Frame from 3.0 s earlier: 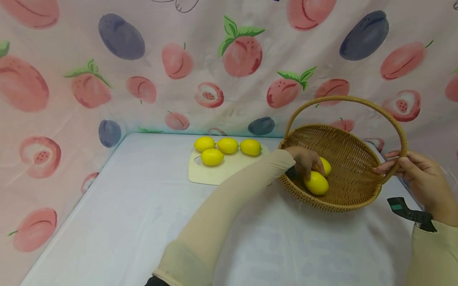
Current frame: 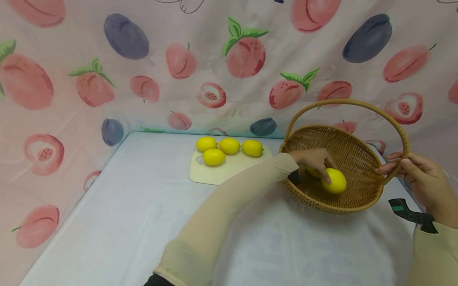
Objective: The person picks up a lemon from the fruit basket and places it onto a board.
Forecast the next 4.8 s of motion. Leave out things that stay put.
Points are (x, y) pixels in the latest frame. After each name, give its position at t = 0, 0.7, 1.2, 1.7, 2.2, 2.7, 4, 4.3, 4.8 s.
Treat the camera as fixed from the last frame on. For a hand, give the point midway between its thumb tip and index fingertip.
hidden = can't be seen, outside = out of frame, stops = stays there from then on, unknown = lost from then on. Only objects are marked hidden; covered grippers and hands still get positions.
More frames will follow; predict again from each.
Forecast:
yellow lemon: (334, 181) (345, 150) (342, 143) (327, 144) (291, 146) (256, 149) (257, 163) stops
left hand: (336, 178) (341, 148) (338, 140) (324, 141) (288, 142) (254, 146) (256, 161) stops

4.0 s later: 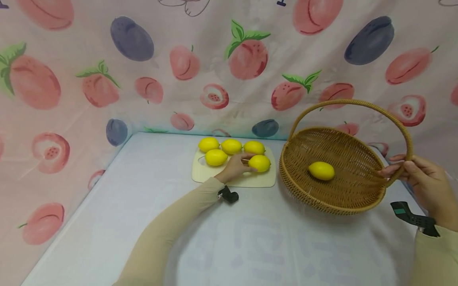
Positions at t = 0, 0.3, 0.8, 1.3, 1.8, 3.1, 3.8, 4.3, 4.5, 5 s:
left hand: (258, 162) (258, 162) (259, 161) (259, 161) (261, 162) (261, 161) (259, 158) (258, 148) (262, 141) (285, 133)

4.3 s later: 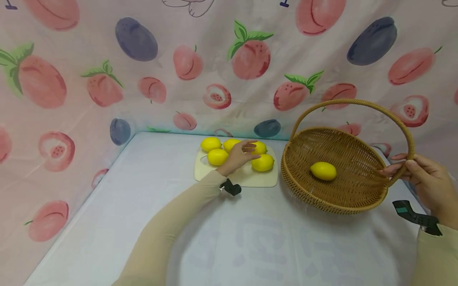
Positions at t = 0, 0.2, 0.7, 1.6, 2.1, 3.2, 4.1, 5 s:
yellow lemon: (323, 171) (323, 171) (323, 171) (323, 171) (323, 171) (325, 170) (327, 182) (327, 186)
left hand: (260, 148) (264, 141) (287, 133) (345, 140) (341, 148) (327, 166) (330, 177) (331, 183)

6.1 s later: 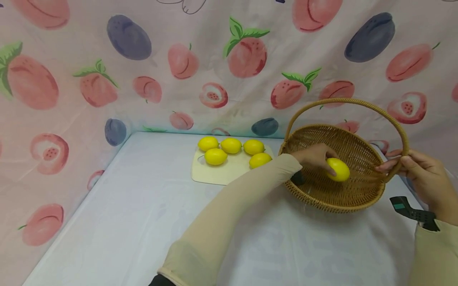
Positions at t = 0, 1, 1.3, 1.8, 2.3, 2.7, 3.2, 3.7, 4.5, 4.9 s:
yellow lemon: (338, 169) (342, 141) (337, 138) (324, 139) (292, 136) (265, 140) (243, 151) (236, 160) (233, 170) (231, 171)
left hand: (338, 168) (343, 140) (338, 137) (325, 137) (292, 134) (266, 138) (244, 150) (238, 159) (234, 168) (231, 170)

